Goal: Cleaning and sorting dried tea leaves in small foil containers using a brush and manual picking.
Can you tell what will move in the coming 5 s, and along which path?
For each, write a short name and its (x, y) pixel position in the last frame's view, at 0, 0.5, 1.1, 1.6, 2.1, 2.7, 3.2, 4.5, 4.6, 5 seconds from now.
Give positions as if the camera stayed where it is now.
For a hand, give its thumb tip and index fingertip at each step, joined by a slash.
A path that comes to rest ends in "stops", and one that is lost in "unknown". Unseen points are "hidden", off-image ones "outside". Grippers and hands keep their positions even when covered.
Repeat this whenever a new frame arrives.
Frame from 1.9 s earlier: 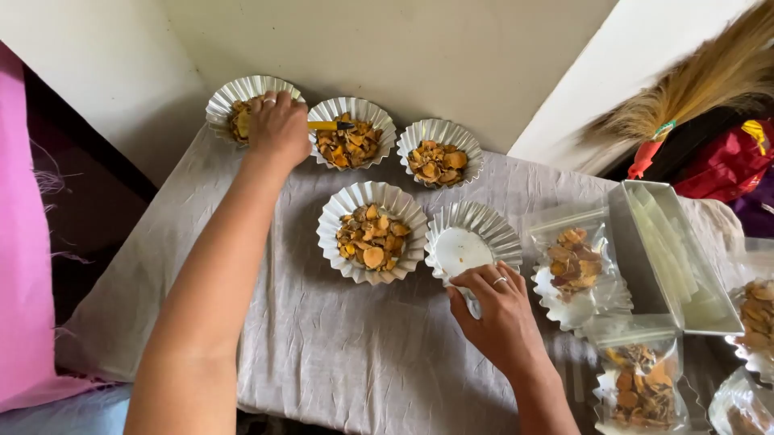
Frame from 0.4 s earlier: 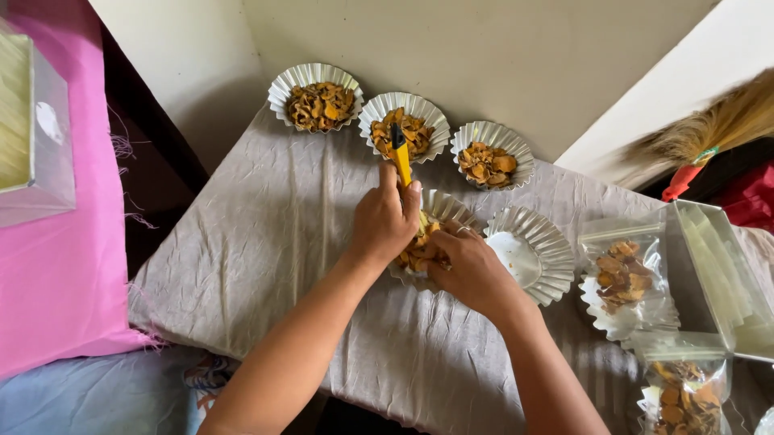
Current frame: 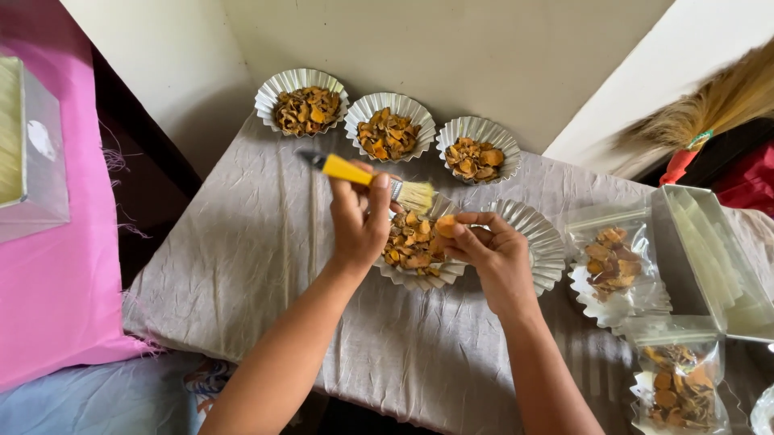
yellow-handled brush: (369, 179) (403, 202) (382, 182) (367, 185) (409, 199) (374, 176) (370, 172) (373, 175) (367, 173) (364, 172)
round dried orange slice: (446, 226) (458, 223) (526, 260) stops
left hand: (382, 181)/(375, 172) (432, 208)/(420, 197) (407, 186)/(387, 175) (400, 190)/(379, 177) (440, 206)/(424, 194) (399, 179)/(381, 170) (393, 175)/(377, 166) (393, 180)/(379, 173) (388, 176)/(374, 169) (388, 175)/(373, 168)
right hand: (456, 228)/(456, 216) (468, 227)/(470, 209) (416, 274)/(423, 260) (440, 226)/(439, 219) (471, 219)/(466, 210) (418, 251)/(424, 238) (426, 245)/(431, 240) (449, 247)/(450, 234) (417, 249)/(414, 244) (414, 238)/(413, 230)

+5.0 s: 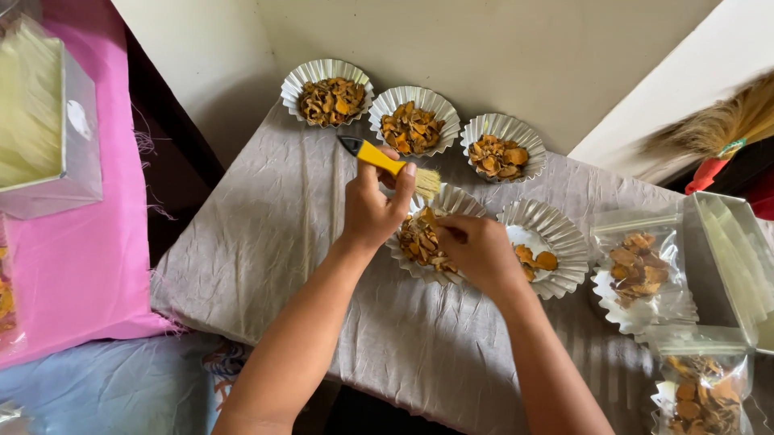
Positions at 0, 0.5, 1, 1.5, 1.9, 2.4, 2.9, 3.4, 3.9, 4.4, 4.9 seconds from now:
yellow-handled brush: (389, 164) (400, 177) (399, 169) (403, 171) (416, 185) (398, 171) (406, 177) (400, 172) (379, 171) (410, 176) (399, 170)
oval dried orange slice: hidden hidden hidden hidden hidden hidden hidden (464, 231) (478, 209) (475, 218) (464, 215)
left hand: (413, 168)/(398, 161) (430, 186)/(415, 174) (420, 174)/(405, 167) (423, 175)/(409, 168) (439, 191)/(422, 181) (421, 180)/(408, 169) (428, 179)/(412, 173) (425, 179)/(412, 171) (409, 171)/(391, 163) (433, 181)/(417, 174) (413, 170)/(400, 164)
right hand: (434, 234)/(433, 225) (472, 231)/(471, 218) (503, 239)/(500, 229) (465, 229)/(467, 234) (477, 215)/(468, 212) (539, 242)/(539, 241) (467, 257)/(472, 252) (465, 234)/(469, 231) (480, 216)/(476, 213) (473, 220)/(472, 215) (472, 221)/(466, 215)

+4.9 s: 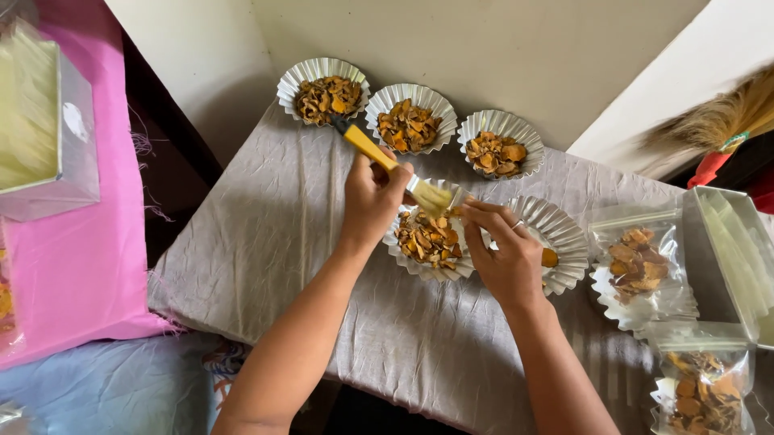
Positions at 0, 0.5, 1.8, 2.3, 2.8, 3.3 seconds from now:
left hand: (405, 166)/(392, 160) (403, 160)/(389, 154) (423, 174)/(405, 167) (412, 170)/(396, 163) (417, 174)/(402, 166) (418, 177)/(404, 167)
right hand: (465, 216)/(459, 210) (522, 240)/(522, 228) (521, 233)/(528, 232) (458, 248)/(461, 243) (462, 228)/(463, 221) (672, 262)/(704, 238)

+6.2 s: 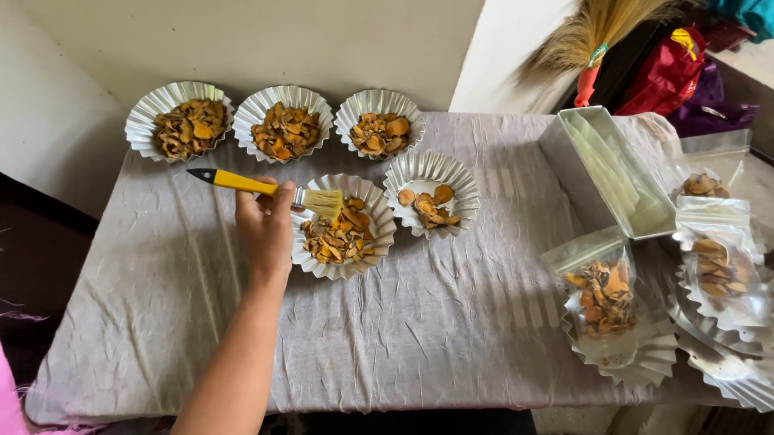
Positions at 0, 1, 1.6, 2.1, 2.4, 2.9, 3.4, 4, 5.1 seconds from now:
yellow-handled brush: (265, 188) (316, 201) (308, 195) (311, 194) (340, 189) (365, 210) (352, 198) (336, 201) (340, 198)
large fluted foil cup: (341, 226) (395, 223) (411, 224) stops
fluted foil cup: (432, 193) (509, 210) stops
left hand: (286, 184)/(270, 182) (334, 197)/(325, 195) (320, 194)/(312, 191) (325, 193)/(315, 189) (374, 189)/(357, 180) (388, 209)/(375, 201) (374, 198)/(357, 191) (361, 198)/(347, 190) (364, 196)/(347, 188)

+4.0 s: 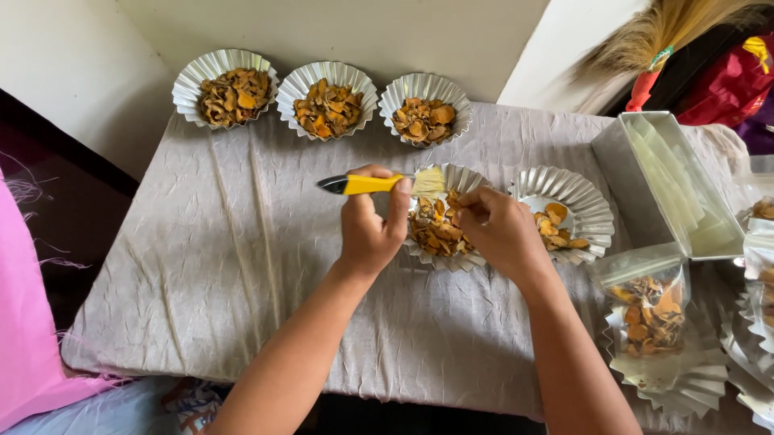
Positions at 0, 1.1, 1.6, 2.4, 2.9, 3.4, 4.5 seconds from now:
yellow-handled brush: (381, 185) (384, 183) (391, 189) (411, 200) (395, 189) (395, 190) (392, 194)
left hand: (407, 184)/(392, 175) (409, 183)/(392, 172) (414, 189)/(399, 179) (433, 201)/(421, 192) (419, 190)/(406, 181) (418, 191)/(405, 182) (412, 197)/(401, 186)
right hand: (458, 216)/(458, 210) (500, 216)/(501, 200) (468, 218)/(469, 212) (486, 195)/(482, 186) (483, 219)/(482, 205) (448, 226)/(450, 221) (560, 195)/(554, 203)

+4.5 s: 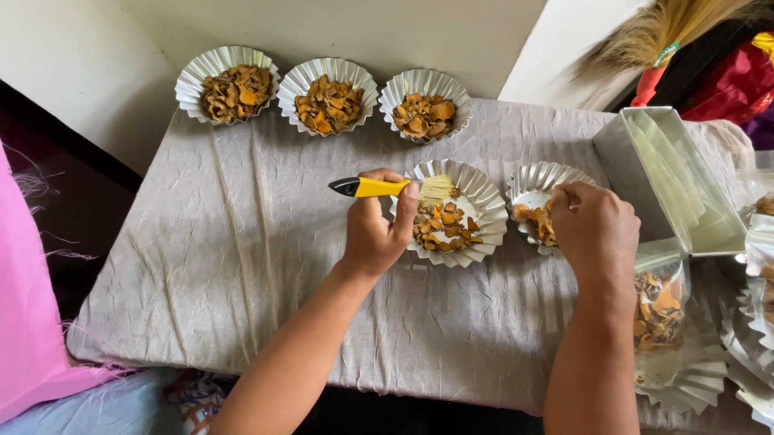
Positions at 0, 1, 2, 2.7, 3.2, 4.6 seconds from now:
yellow-handled brush: (391, 188) (397, 193) (379, 186) stops
right hand: (560, 190)/(554, 199) (468, 195)/(463, 195) (456, 228)/(465, 225) (464, 200)/(460, 201) (527, 206)/(532, 201) (559, 199)/(551, 198)

